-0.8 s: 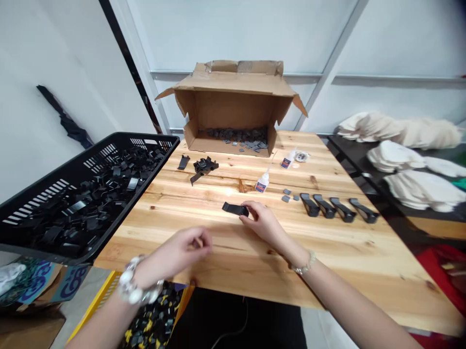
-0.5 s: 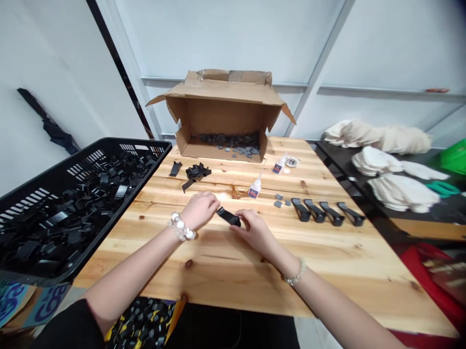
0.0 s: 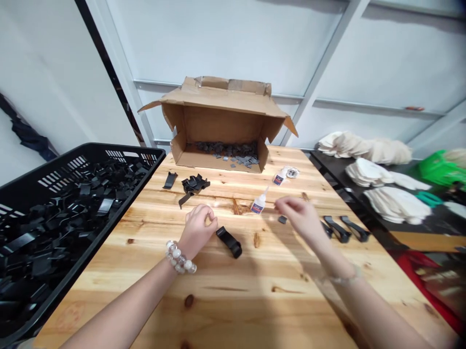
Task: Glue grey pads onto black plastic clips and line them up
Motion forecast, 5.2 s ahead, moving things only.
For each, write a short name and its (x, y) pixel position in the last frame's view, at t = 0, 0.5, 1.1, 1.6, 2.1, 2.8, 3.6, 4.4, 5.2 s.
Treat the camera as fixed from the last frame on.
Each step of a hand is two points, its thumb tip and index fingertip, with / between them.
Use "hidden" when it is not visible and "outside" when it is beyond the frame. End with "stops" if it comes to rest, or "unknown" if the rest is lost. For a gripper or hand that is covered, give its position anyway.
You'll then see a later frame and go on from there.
black plastic clip: (229, 241) (229, 241) (230, 242) (232, 244) (232, 244) (229, 245) (234, 254) (235, 255) (234, 248)
small grey pad: hidden (250, 166) (296, 177) (249, 234) (246, 239) (249, 236) (253, 263) (254, 230) (259, 225)
left hand: (215, 218)/(213, 221) (214, 216)/(217, 220) (216, 226)/(217, 228) (222, 230)/(224, 232) (229, 231)/(231, 234) (234, 251)/(235, 237) (233, 241)/(233, 242) (232, 244)/(235, 243) (231, 239)/(234, 235)
right hand: (276, 201)/(273, 207) (245, 167)/(247, 163) (296, 178)/(300, 179) (247, 237)/(243, 229) (249, 238)/(246, 236) (254, 236)/(255, 237) (252, 240)/(248, 240) (258, 231)/(254, 223) (263, 229)/(266, 219)

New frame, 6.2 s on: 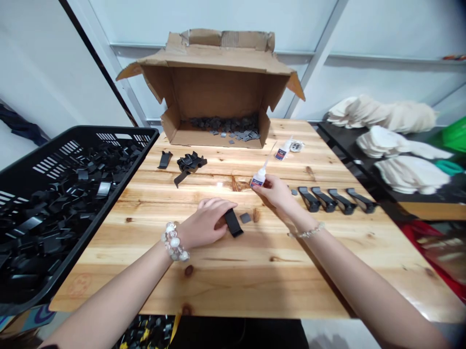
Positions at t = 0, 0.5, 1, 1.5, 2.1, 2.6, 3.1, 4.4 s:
black plastic clip: (233, 222) (233, 223) (235, 226) (237, 229) stops
white glue bottle with long nozzle: (258, 178) (290, 179) (292, 196) (292, 197) (291, 197) (296, 197) (296, 198) (263, 193)
left hand: (225, 224)/(240, 207) (234, 228)/(233, 219) (234, 230)/(236, 222) (235, 232)/(238, 225) stops
right hand: (254, 188)/(257, 182) (291, 178)/(286, 182) (289, 189)/(290, 192) (287, 191)/(290, 195) (288, 191)/(290, 194) (292, 191)/(295, 193) (290, 192)/(293, 193) (258, 199)/(261, 191)

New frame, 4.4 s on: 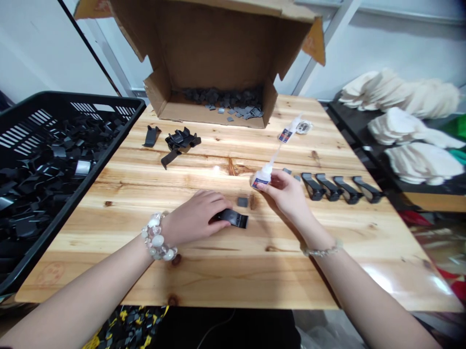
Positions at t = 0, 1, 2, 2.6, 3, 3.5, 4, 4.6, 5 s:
small grey pad: (242, 202) (247, 206) (243, 214) (244, 223) (244, 227) stops
right hand: (256, 185)/(260, 176) (249, 203)/(247, 200) (245, 214)/(246, 212) (243, 216)/(246, 221) (242, 220)/(245, 223) (242, 223)/(249, 221) (242, 222)/(245, 221) stops

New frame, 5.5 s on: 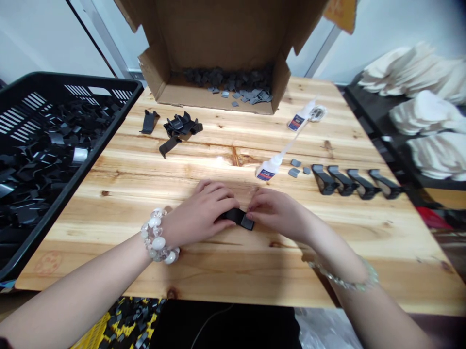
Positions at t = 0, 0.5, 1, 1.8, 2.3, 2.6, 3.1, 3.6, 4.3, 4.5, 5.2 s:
black plastic clip: (237, 216) (237, 216) (237, 216) (237, 218) (236, 200) (237, 201) (235, 202) (234, 203) (246, 186) (347, 150) (383, 181)
small grey pad: (248, 223) (247, 224) (247, 222) (248, 225) (248, 196) (248, 195) (246, 199) (244, 199) (247, 176) (347, 134) (375, 172)
left hand: (236, 222)/(239, 212) (236, 222)/(239, 213) (235, 222)/(238, 212) (237, 223)/(238, 212) (234, 207)/(231, 206) (238, 209)/(236, 213) (236, 209)/(234, 217) (236, 209)/(234, 216) (240, 198)/(243, 192) (228, 185)/(230, 184) (229, 187)/(228, 186)
right hand: (248, 214)/(247, 216) (245, 218)/(247, 215) (244, 220)/(248, 216) (245, 214)/(248, 219) (249, 211)/(243, 207) (252, 203)/(242, 202) (248, 202)/(251, 217) (247, 201)/(253, 217) (248, 196)/(250, 208) (354, 158)/(336, 168) (391, 177)/(384, 180)

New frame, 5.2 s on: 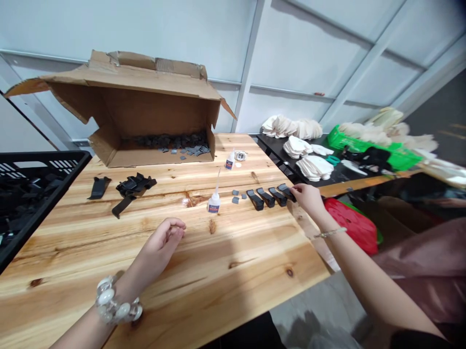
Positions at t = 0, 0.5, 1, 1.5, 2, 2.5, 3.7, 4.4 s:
black plastic clip: (288, 192) (285, 192) (286, 188) (206, 237) (191, 243) (193, 234) (189, 252) (189, 252)
small grey pad: (282, 187) (281, 187) (281, 182) (198, 232) (182, 231) (179, 228) (183, 232) (187, 234)
left hand: (183, 228)/(184, 227) (183, 230)/(183, 236) (184, 231)/(185, 237) (181, 245)/(187, 242) (180, 237)/(182, 234) (171, 232)/(174, 230) (178, 230)/(174, 239) (179, 232)/(180, 235)
right hand: (290, 189)/(289, 191) (284, 189)/(286, 192) (283, 189)/(288, 197) (212, 238)/(219, 248) (191, 250)/(192, 255) (193, 237)/(196, 243) (193, 234)/(191, 232) (193, 238)/(194, 235)

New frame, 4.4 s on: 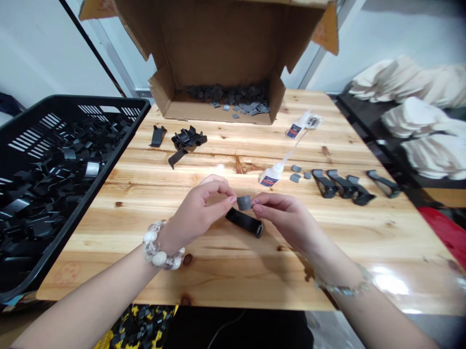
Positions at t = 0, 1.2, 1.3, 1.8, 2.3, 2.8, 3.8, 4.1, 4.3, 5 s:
small grey pad: (244, 203) (244, 211) (243, 215) (239, 216) (235, 213) stops
left hand: (236, 197)/(235, 201) (238, 207)/(244, 199) (241, 222)/(249, 203) (238, 223)/(245, 210) (230, 217)/(236, 210) (232, 219)/(237, 210) (232, 218)/(235, 210) (233, 217)/(236, 210) (233, 216)/(236, 210) (231, 208)/(225, 214)
right hand: (252, 209)/(251, 205) (260, 210)/(250, 210) (260, 214)/(248, 214) (260, 213)/(242, 212) (250, 232)/(246, 211) (251, 224)/(241, 210) (250, 224)/(241, 214) (249, 224)/(235, 212) stops

